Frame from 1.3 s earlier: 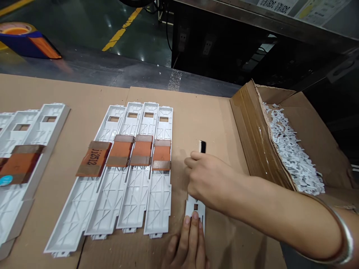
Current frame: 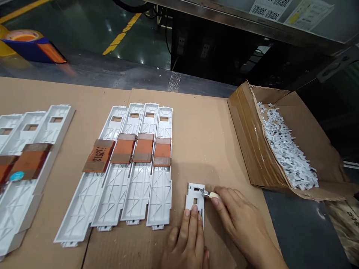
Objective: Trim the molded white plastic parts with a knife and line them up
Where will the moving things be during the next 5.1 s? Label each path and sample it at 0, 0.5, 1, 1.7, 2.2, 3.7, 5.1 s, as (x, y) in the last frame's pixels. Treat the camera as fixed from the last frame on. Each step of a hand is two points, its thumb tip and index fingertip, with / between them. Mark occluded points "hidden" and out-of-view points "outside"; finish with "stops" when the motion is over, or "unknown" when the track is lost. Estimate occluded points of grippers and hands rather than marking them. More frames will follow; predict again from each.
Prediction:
trimming knife with taped handle: (213, 195) (211, 205) (210, 204) (210, 205) (210, 205) (217, 202) (311, 232)
white plastic rail with many square holes: (195, 209) (195, 209) (195, 210) (194, 209) (194, 210) (194, 210) (202, 244)
left hand: (210, 244)/(202, 216) (209, 242)/(202, 216) (210, 243)/(202, 216) (210, 243)/(202, 216) (209, 244)/(201, 216) (208, 243)/(202, 215) outside
right hand: (215, 198)/(213, 196) (215, 207)/(217, 213) (215, 207)/(216, 211) (215, 208)/(215, 209) (213, 208)/(217, 208) (222, 207)/(218, 205) (289, 221)/(281, 221)

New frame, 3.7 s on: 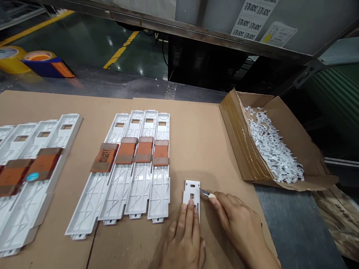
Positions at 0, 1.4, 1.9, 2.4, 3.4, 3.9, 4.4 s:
trimming knife with taped handle: (211, 196) (291, 216) (282, 231) (217, 206) (213, 199) (212, 197) (213, 191)
white plastic rail with many square holes: (191, 205) (198, 232) (198, 222) (196, 212) stops
left hand: (204, 234)/(198, 210) (223, 267)/(220, 255) (186, 256)/(200, 226) (199, 242)/(197, 235) (199, 236)/(195, 239) (199, 235)/(196, 240) (194, 231)/(197, 237)
right hand: (215, 199)/(213, 199) (273, 208)/(269, 211) (271, 237)/(261, 222) (221, 212)/(219, 206) (219, 202)/(217, 199) (219, 198)/(217, 197) (220, 190)/(219, 190)

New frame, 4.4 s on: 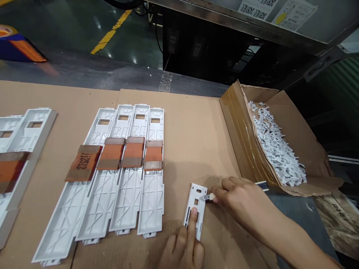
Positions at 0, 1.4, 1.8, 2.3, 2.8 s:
trimming knife with taped handle: (212, 197) (208, 199) (200, 222) (219, 201) (228, 208)
white plastic rail with many square holes: (194, 216) (193, 216) (193, 215) (194, 216) outside
left hand: (190, 242)/(193, 249) (190, 244)/(193, 253) (190, 243)/(194, 247) (191, 246)/(192, 251) (180, 254)/(177, 232)
right hand: (219, 196)/(219, 196) (207, 199)/(200, 192) (203, 207)/(198, 207) (224, 206)/(217, 199) (233, 233)/(225, 214)

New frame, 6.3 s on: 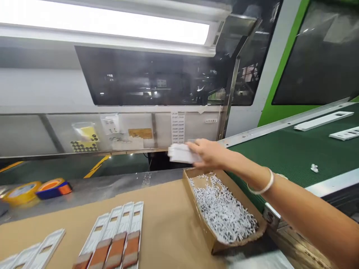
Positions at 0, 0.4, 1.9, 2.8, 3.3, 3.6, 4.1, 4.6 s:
long white plastic panel with one square hole: (184, 154) outside outside outside outside outside hidden hidden
right hand: (195, 164)/(190, 150) (106, 268)/(121, 239) unknown

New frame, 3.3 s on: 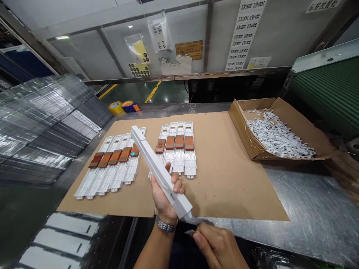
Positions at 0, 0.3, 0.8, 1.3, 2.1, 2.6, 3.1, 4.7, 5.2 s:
trimming knife with taped handle: (192, 234) (218, 212) (207, 207) (207, 206) (207, 205) (214, 203) (209, 209) (212, 218) (197, 223)
long white plastic panel with one square hole: (161, 173) (157, 175) (136, 178) (136, 177) (137, 178) (138, 179) (137, 180) (165, 172) (165, 174)
left hand: (156, 173)/(169, 166) (162, 177)/(167, 167) (169, 185)/(158, 181) (170, 183)/(159, 181) (171, 184)/(159, 184) (169, 186)/(158, 184) (170, 187)/(157, 185) (163, 174)/(172, 170) (163, 178)/(175, 172)
right hand: (196, 233)/(202, 249) (221, 221)/(212, 203) (211, 217)/(209, 196) (211, 215)/(208, 196) (211, 215)/(209, 196) (217, 212)/(217, 195) (213, 219)/(214, 199) (213, 222)/(209, 230) (199, 226)/(203, 244)

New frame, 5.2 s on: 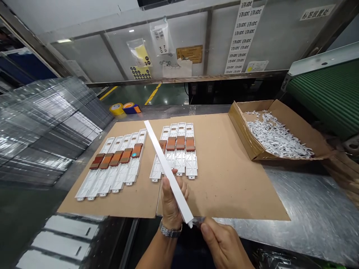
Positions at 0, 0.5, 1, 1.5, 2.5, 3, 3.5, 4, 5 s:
trimming knife with taped handle: (200, 222) (200, 223) (200, 224) (202, 223) (200, 240) (213, 216) (206, 212) (205, 212) (236, 220)
long white plastic panel with one square hole: (168, 173) (169, 173) (169, 172) (168, 171) (167, 169) (158, 170) (147, 172) (147, 172) (171, 176)
left hand: (166, 177)/(177, 171) (168, 177)/(178, 171) (168, 178)/(178, 172) (168, 178)/(177, 172) (174, 174)/(175, 169) (174, 179)/(170, 168) (182, 181)/(149, 171) (183, 181)/(157, 171) (197, 187)/(181, 175)
right hand: (202, 224)/(206, 243) (203, 225)/(209, 244) (202, 224)/(209, 243) (203, 224)/(210, 243) (201, 239)/(212, 256) (217, 222)/(208, 210) (209, 220)/(204, 217) (208, 219)/(204, 215) (222, 211)/(216, 210)

